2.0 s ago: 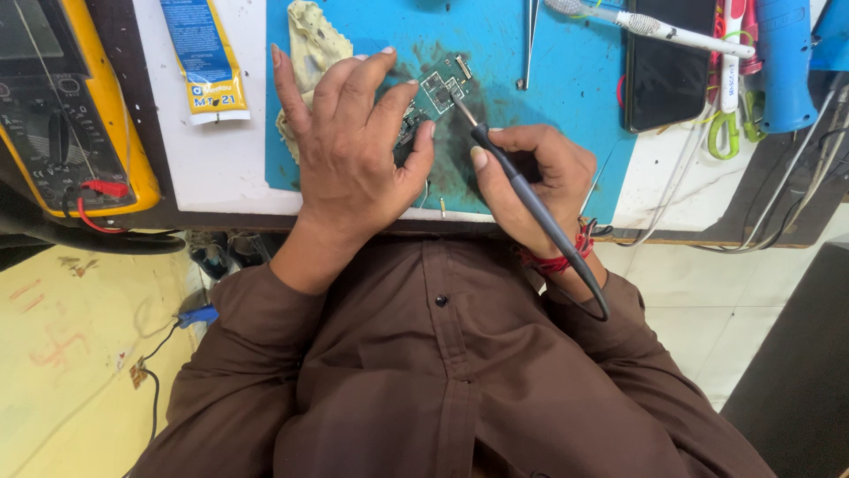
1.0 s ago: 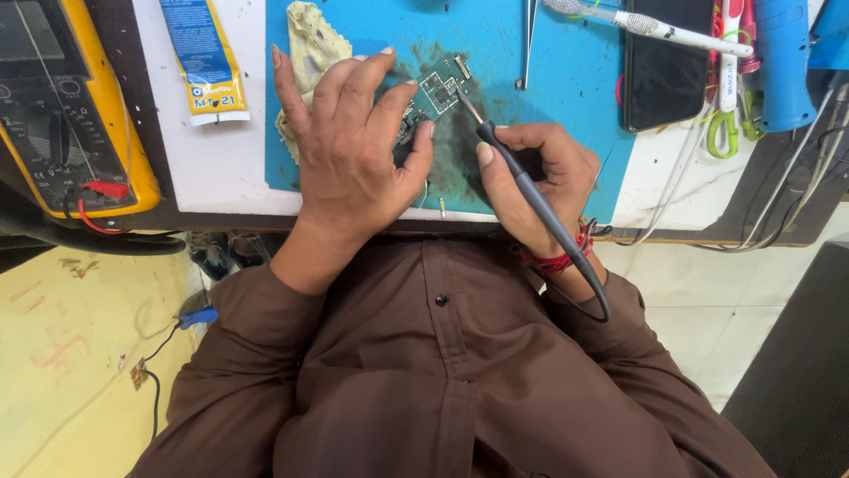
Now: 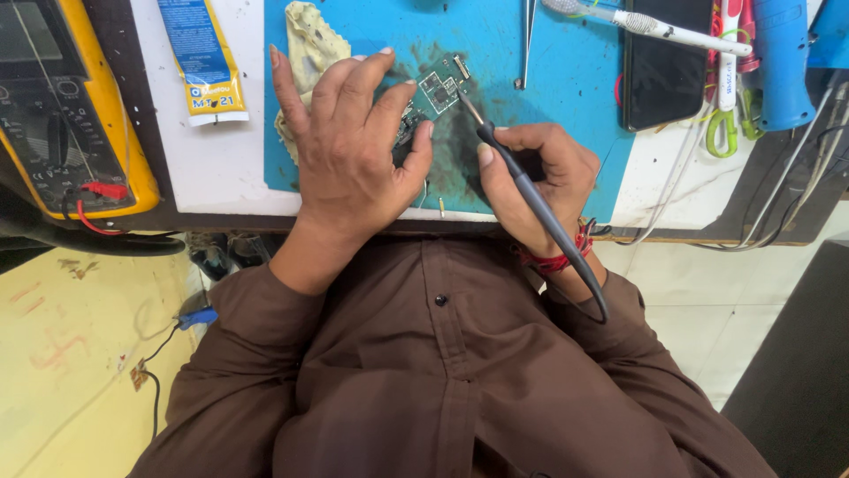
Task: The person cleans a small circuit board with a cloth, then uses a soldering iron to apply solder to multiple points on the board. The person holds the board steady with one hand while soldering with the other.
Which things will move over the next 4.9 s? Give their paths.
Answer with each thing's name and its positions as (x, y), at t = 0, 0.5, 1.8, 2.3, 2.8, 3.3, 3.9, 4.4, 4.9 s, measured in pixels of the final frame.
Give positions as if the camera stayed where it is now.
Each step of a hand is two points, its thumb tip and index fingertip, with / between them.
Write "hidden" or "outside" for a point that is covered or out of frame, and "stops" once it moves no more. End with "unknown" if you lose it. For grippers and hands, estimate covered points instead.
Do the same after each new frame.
small green circuit board: (427, 101) (428, 101) (427, 102) (427, 103) (412, 82) (433, 51) (432, 60) (437, 66) (436, 66)
dark grey soldering iron: (528, 190) (523, 185) (518, 187) (523, 185) (530, 178) (496, 189) (531, 189) (524, 192) (522, 190)
left hand: (421, 129)/(404, 98) (421, 130)/(404, 98) (422, 130)/(405, 98) (418, 132)/(406, 98) (404, 129)/(405, 117) (400, 125)/(404, 111) (423, 137)/(416, 131) (428, 139)/(419, 137) (428, 139)/(419, 137)
right hand: (488, 145)/(504, 134) (483, 145)/(500, 131) (477, 146)/(492, 128) (483, 144)/(501, 128) (484, 140)/(500, 107) (445, 165)/(468, 116) (488, 153)/(504, 144) (482, 162)/(499, 152) (482, 157)/(499, 150)

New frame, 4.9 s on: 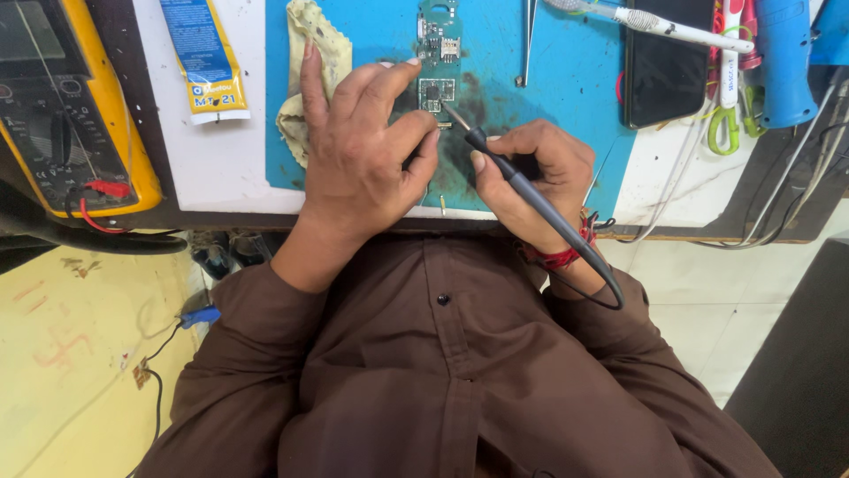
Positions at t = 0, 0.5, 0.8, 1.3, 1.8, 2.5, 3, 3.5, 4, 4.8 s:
dark grey soldering iron: (524, 189) (524, 187) (525, 187) (526, 190) (526, 191) (530, 189) (531, 187) (530, 186) (537, 176) (512, 238)
left hand: (430, 138)/(421, 135) (428, 136)/(421, 135) (428, 136)/(421, 135) (429, 135)/(421, 136) (428, 136)/(419, 136) (428, 136)/(420, 136) (428, 136)/(420, 136) (428, 136)/(419, 137) (430, 140)/(417, 135) (421, 135)/(405, 97)
right hand: (483, 155)/(500, 148) (484, 155)/(501, 148) (484, 155)/(502, 148) (488, 155)/(505, 150) (491, 155)/(509, 151) (494, 152)/(513, 151) (494, 149)/(512, 148) (494, 147)/(511, 145) (499, 135)/(518, 128) (505, 218)/(487, 206)

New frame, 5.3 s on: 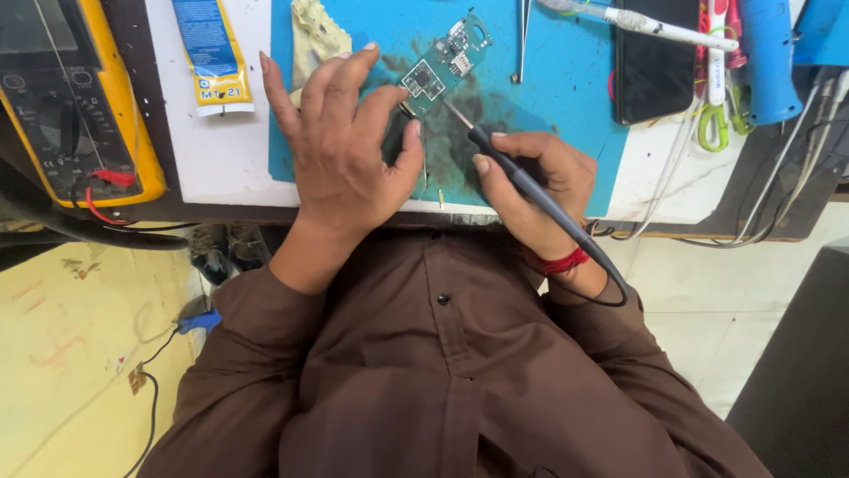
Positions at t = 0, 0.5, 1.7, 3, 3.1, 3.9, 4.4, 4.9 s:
dark grey soldering iron: (525, 183) (517, 182) (520, 180) (520, 179) (514, 185) (521, 176) (523, 172) (530, 167)
left hand: (410, 128)/(395, 106) (413, 127)/(407, 125) (413, 123)/(407, 125) (413, 126)/(406, 125) (412, 126)/(407, 125) (413, 125)/(406, 124) (413, 126)/(405, 123) (404, 114)/(404, 76)
right hand: (486, 158)/(503, 143) (476, 156)/(492, 142) (479, 149)/(499, 139) (476, 150)/(497, 140) (473, 157)/(491, 145) (482, 144)/(502, 134) (481, 142)/(503, 129) (495, 138)/(514, 125)

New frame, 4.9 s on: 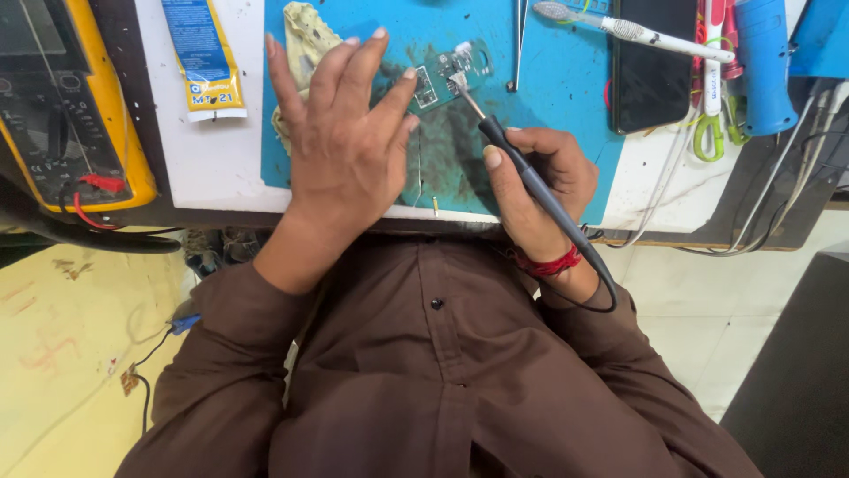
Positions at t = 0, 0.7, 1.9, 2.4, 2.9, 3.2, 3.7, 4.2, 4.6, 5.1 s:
small green circuit board: (435, 78) (434, 96) (431, 91) (430, 93) (431, 93) (431, 92) (431, 93) (437, 94) (426, 110) (424, 107)
dark grey soldering iron: (529, 177) (521, 180) (519, 178) (520, 171) (522, 167) (523, 166) (525, 160) (498, 168) (536, 163) (540, 191)
left hand: (404, 122)/(404, 85) (401, 136)/(398, 118) (404, 131)/(402, 123) (403, 131)/(402, 123) (404, 131)/(402, 124) (405, 131)/(403, 123) (404, 131)/(401, 123) (399, 132)/(396, 113) (436, 156)/(397, 101) (424, 153)/(404, 93)
right hand: (494, 147)/(514, 135) (476, 153)/(491, 142) (471, 148)/(487, 138) (474, 143)/(489, 133) (477, 138)/(492, 127) (477, 133)/(494, 123) (480, 128)/(497, 116) (466, 134)/(478, 105) (512, 130)/(523, 96) (501, 165)/(518, 152)

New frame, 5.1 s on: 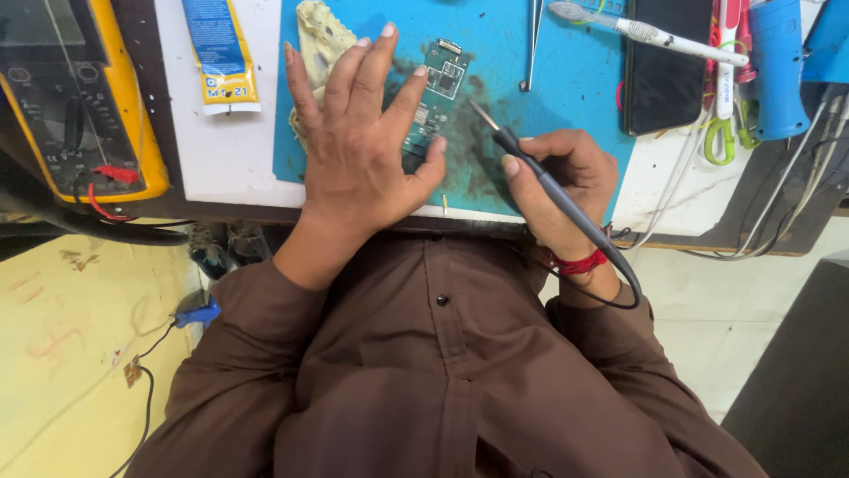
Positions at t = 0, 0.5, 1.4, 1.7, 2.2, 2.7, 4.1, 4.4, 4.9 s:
dark grey soldering iron: (549, 186) (540, 184) (541, 180) (542, 176) (543, 170) (543, 166) (542, 170) stops
left hand: (434, 146)/(415, 85) (428, 138)/(422, 123) stops
right hand: (511, 159)/(527, 147) (497, 157)/(514, 145) (501, 153)/(516, 140) (503, 149)/(518, 135) (506, 146)/(522, 130) (505, 142)/(522, 126) (504, 142)/(521, 129) (504, 145)/(521, 133) (504, 150)/(519, 137)

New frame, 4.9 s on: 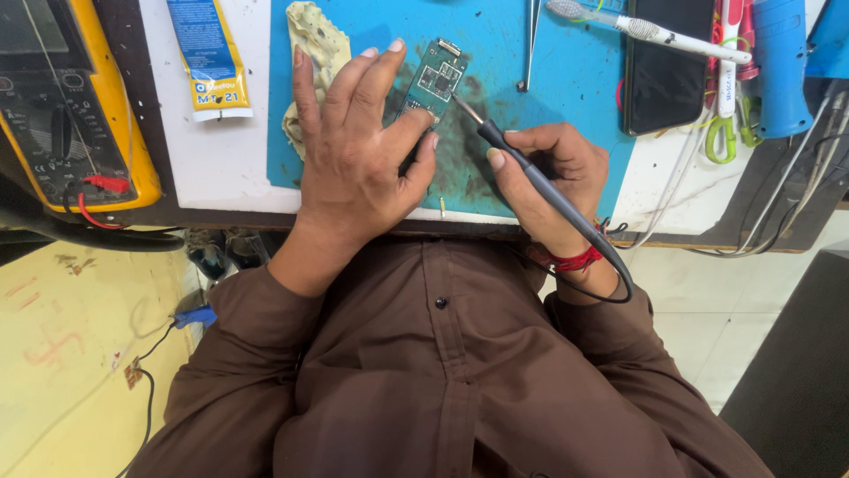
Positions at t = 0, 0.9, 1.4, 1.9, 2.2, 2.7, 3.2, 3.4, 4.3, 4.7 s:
small green circuit board: (431, 97) (431, 99) (450, 107) (431, 107) stops
dark grey soldering iron: (539, 179) (521, 179) (548, 154) (528, 181) (521, 182) (522, 182) (524, 182) (520, 188) stops
left hand: (427, 139)/(417, 130) (418, 136)/(405, 101) (453, 185)/(462, 134) (453, 150)/(404, 45) (435, 153)/(400, 101) (432, 149)/(402, 107) (432, 148)/(404, 107) stops
right hand: (499, 153)/(514, 140) (482, 158)/(486, 129) (521, 151)/(538, 80) (495, 151)/(511, 133) (484, 155)/(499, 143) (483, 157)/(497, 142) (482, 159)/(496, 145) (479, 164)/(493, 148) (472, 170)/(487, 151) (470, 175)/(483, 155)

